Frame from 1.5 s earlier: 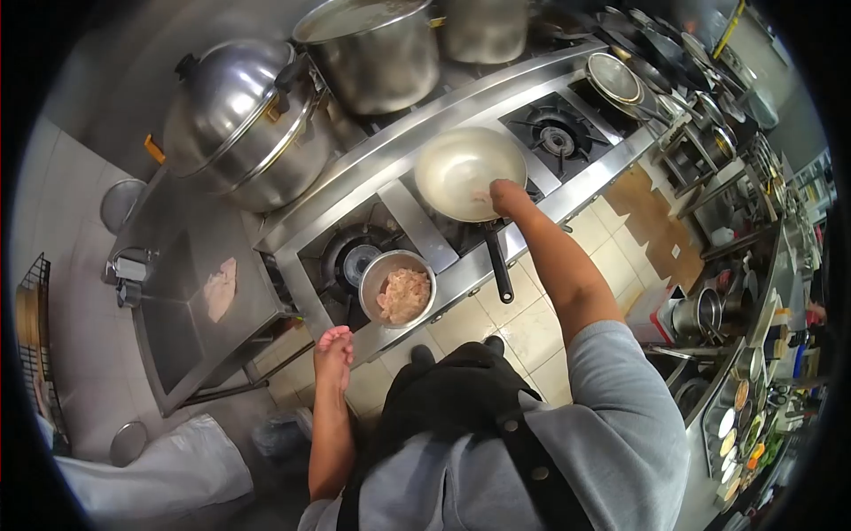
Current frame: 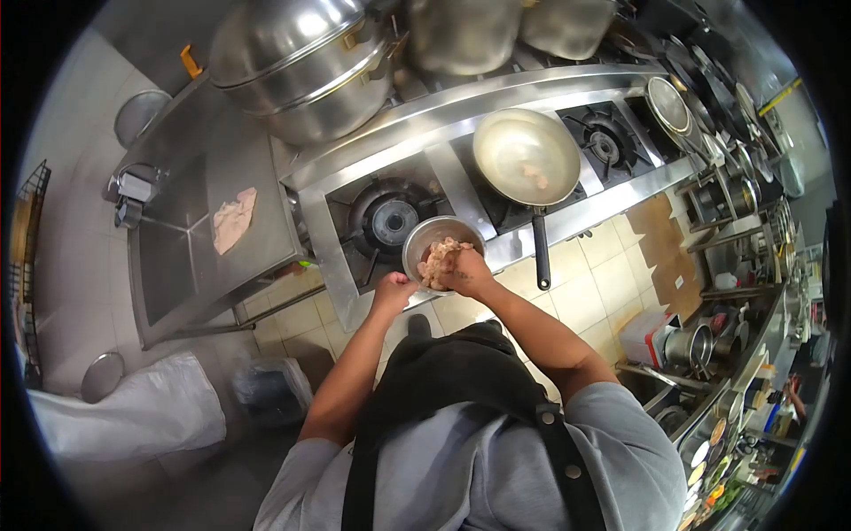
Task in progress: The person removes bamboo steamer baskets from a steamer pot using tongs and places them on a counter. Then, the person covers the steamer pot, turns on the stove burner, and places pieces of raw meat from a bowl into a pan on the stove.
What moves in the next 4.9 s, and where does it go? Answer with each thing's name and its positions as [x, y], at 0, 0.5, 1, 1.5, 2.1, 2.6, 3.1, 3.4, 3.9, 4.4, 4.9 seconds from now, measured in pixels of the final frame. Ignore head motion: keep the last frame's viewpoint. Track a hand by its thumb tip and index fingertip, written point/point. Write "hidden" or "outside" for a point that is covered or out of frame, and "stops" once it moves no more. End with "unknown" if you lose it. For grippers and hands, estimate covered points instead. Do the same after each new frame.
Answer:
handful of raw meat: [439, 262] [440, 264] [433, 252] [461, 250] hidden hidden hidden [498, 258] [532, 299] [566, 343] [646, 489]
left hand: [418, 281]/[411, 280] [432, 274]/[416, 252] [439, 255]/[437, 240] [489, 268]/[479, 229] [545, 284]/[539, 244] [542, 281]/[538, 244] [543, 284]/[540, 247] [541, 284]/[539, 248] [531, 290]/[532, 255] [581, 357]/[590, 318] [641, 510]/[652, 496]
right hand: [437, 268]/[438, 257] [448, 263]/[453, 256] [449, 244]/[452, 228] [472, 256]/[480, 235] [467, 260]/[479, 246] [476, 272]/[488, 265] [482, 278]/[493, 272] [490, 283]/[496, 269] [484, 289]/[484, 277] [603, 391]/[599, 376] [634, 514]/[630, 511]

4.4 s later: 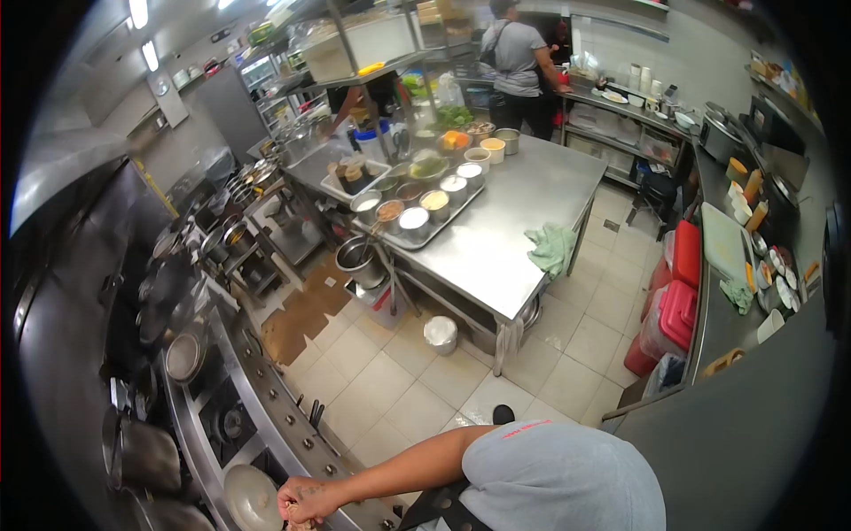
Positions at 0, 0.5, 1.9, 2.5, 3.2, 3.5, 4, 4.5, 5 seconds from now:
handful of raw meat: [300, 523] [422, 328] [620, 225] [598, 214] [510, 250] [432, 312] [363, 366] [359, 453] outside
small piece of raw meat: hidden hidden [633, 223] [655, 271] [615, 236] [560, 240] [500, 269] [391, 315] [269, 485]
left hand: [297, 518]/[285, 505] [430, 328]/[417, 319] [612, 217]/[617, 224] [592, 205]/[596, 203] [499, 245]/[500, 233] [418, 309]/[418, 291] [349, 364]/[352, 352] [350, 459]/[342, 453] outside
right hand: [294, 514]/[293, 514] [441, 328]/[444, 330] [645, 212]/[641, 219] [659, 252]/[659, 250] [621, 211]/[617, 212] [566, 207]/[565, 221] [501, 229]/[496, 250] [382, 308]/[375, 316] [259, 498]/[257, 490]

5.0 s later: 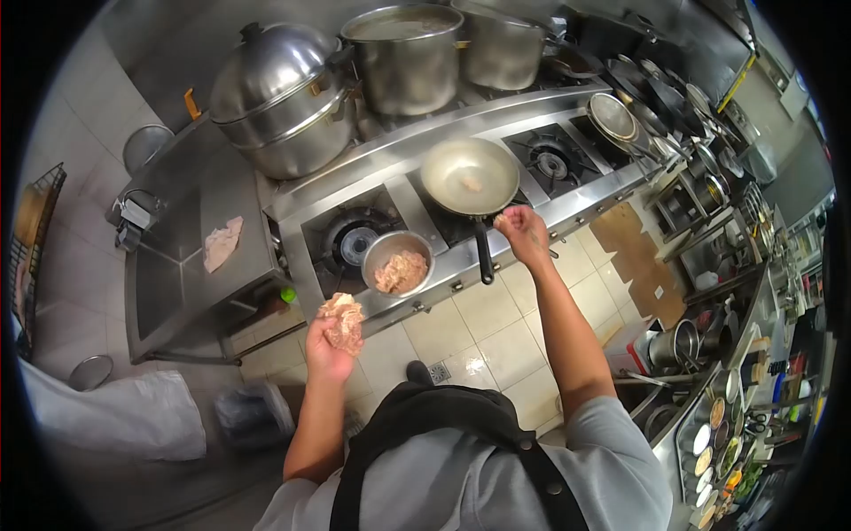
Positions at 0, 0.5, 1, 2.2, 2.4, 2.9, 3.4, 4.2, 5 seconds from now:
handful of raw meat: [342, 321] [351, 267] [397, 230] [379, 255] [372, 254] [375, 257] [381, 251] stops
small piece of raw meat: [505, 222] [490, 200] [477, 191] [477, 191] [477, 191] [477, 191] hidden hidden hidden
small piece of raw meat: hidden hidden hidden hidden [414, 241] [429, 240] [478, 183] hidden hidden
left hand: [330, 315]/[341, 295] [347, 271]/[345, 250] [398, 233]/[388, 221] [368, 254]/[362, 243] [362, 253]/[359, 239] [366, 259]/[364, 246] [364, 250]/[368, 240] [372, 245]/[378, 240] [373, 256]/[373, 242]
right hand: [500, 217]/[507, 213] [485, 192]/[489, 189] [408, 233]/[405, 228] [401, 245]/[398, 245] [412, 239]/[402, 234] [429, 225]/[426, 227] [475, 178]/[477, 183] [392, 250]/[383, 234] [399, 238]/[395, 233]

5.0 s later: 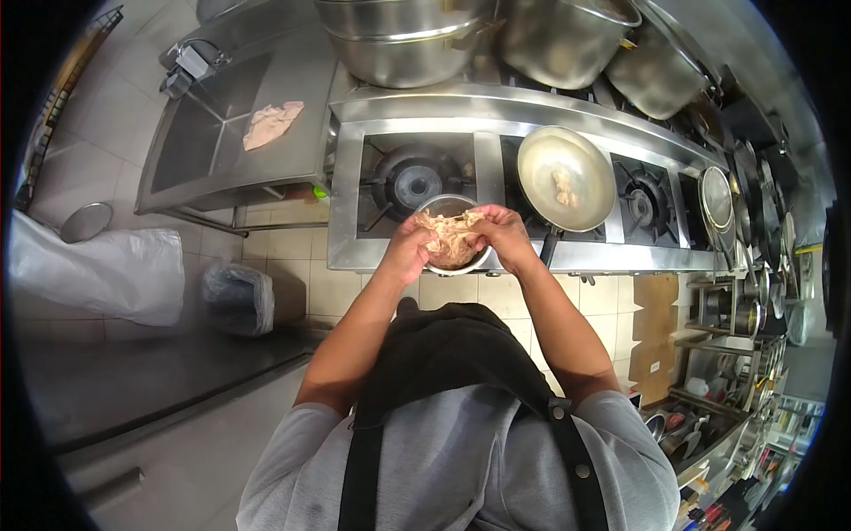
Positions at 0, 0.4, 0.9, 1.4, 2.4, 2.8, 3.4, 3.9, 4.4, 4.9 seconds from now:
handful of raw meat: [449, 231] [445, 233] [439, 236] [430, 230] [455, 226] [447, 231] [437, 225] [440, 227] [452, 228] [452, 227]
small piece of raw meat: hidden hidden hidden hidden hidden hidden [492, 223] [554, 190] hidden hidden
left hand: [434, 230]/[440, 211] [437, 225]/[441, 213] [430, 226]/[430, 219] [421, 225]/[419, 213] [456, 224]/[459, 221] [431, 218]/[438, 220] [429, 223]/[439, 216] [433, 218]/[444, 211] [446, 213]/[456, 216] [445, 236]/[450, 226]
right hand: [471, 221]/[469, 212] [467, 218]/[472, 212] [450, 233]/[452, 219] [514, 207]/[509, 203] [460, 236]/[465, 214] [468, 225]/[467, 223] [495, 209]/[490, 206] [553, 190]/[552, 187] [458, 238]/[462, 229] [460, 235]/[463, 231]

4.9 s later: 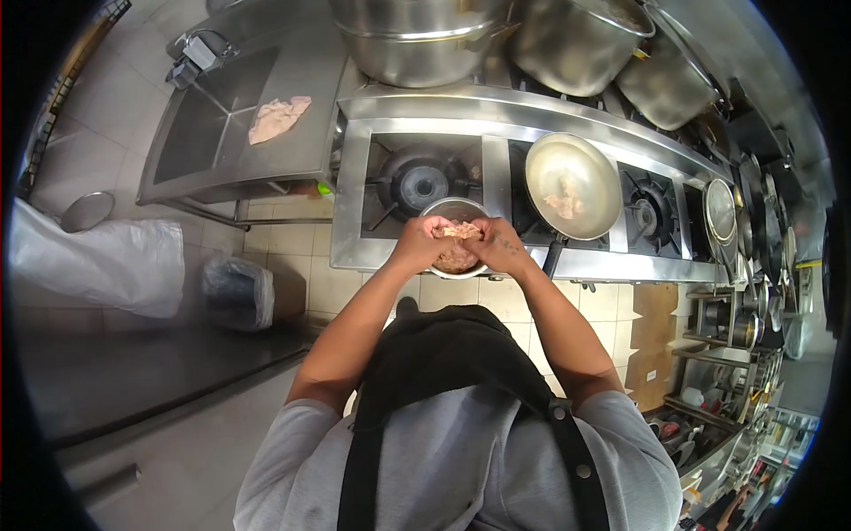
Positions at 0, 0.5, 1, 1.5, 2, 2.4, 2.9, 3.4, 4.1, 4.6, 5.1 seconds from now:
handful of raw meat: [459, 231] [462, 229] [451, 238] [461, 238] [501, 220] [472, 224] [475, 225] [470, 229] [455, 225] [446, 236] [453, 238]
small piece of raw meat: hidden hidden hidden hidden hidden hidden hidden hidden [518, 230] [572, 226] [551, 180]
left hand: [452, 240]/[457, 230] [452, 236]/[454, 229] [437, 232]/[432, 227] [444, 234]/[438, 227] [444, 217]/[443, 207] [460, 227]/[471, 217] [447, 233]/[450, 222] [445, 230]/[446, 225] [440, 211]/[450, 210] [432, 230]/[440, 231] [443, 221]/[448, 232]
right hand: [466, 240]/[470, 235] [469, 230]/[470, 228] [470, 239]/[463, 246] [486, 240]/[479, 250] [516, 212]/[513, 227] [485, 200]/[494, 223] [505, 210]/[504, 227] [521, 223]/[522, 242] [521, 219]/[515, 213] [576, 225]/[568, 222] [548, 179]/[545, 180]

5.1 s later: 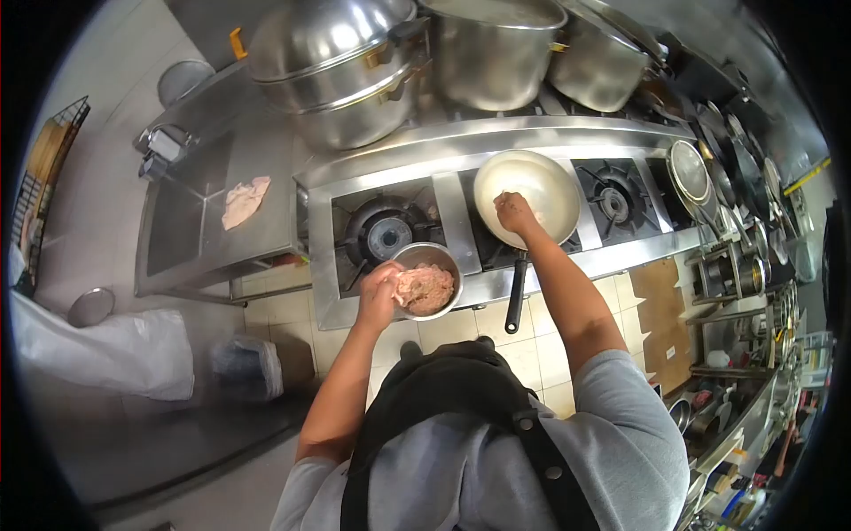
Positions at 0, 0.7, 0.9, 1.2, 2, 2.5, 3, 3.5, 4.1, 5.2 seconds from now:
handful of raw meat: [407, 285] [416, 282] [424, 281] [428, 278] [414, 275] [419, 285] [404, 293] [395, 300] [410, 300] [404, 286]
small piece of raw meat: hidden hidden hidden hidden hidden hidden [538, 224] [554, 212] [549, 223] [549, 223]
left hand: [393, 273]/[402, 280] [412, 266]/[416, 275] [420, 286]/[417, 285] [422, 289]/[425, 281] [405, 264]/[419, 264] [402, 264]/[414, 271] [396, 280]/[399, 295] [380, 281]/[389, 289] [411, 281]/[415, 285] [396, 279]/[395, 275]
right hand: [497, 201]/[495, 203] [424, 280]/[424, 271] [433, 285]/[438, 276] [436, 274]/[440, 262] [420, 255]/[415, 249] [433, 264]/[430, 275] [540, 210]/[533, 210] [559, 192]/[550, 209] [551, 196]/[554, 181] [453, 263]/[444, 260]

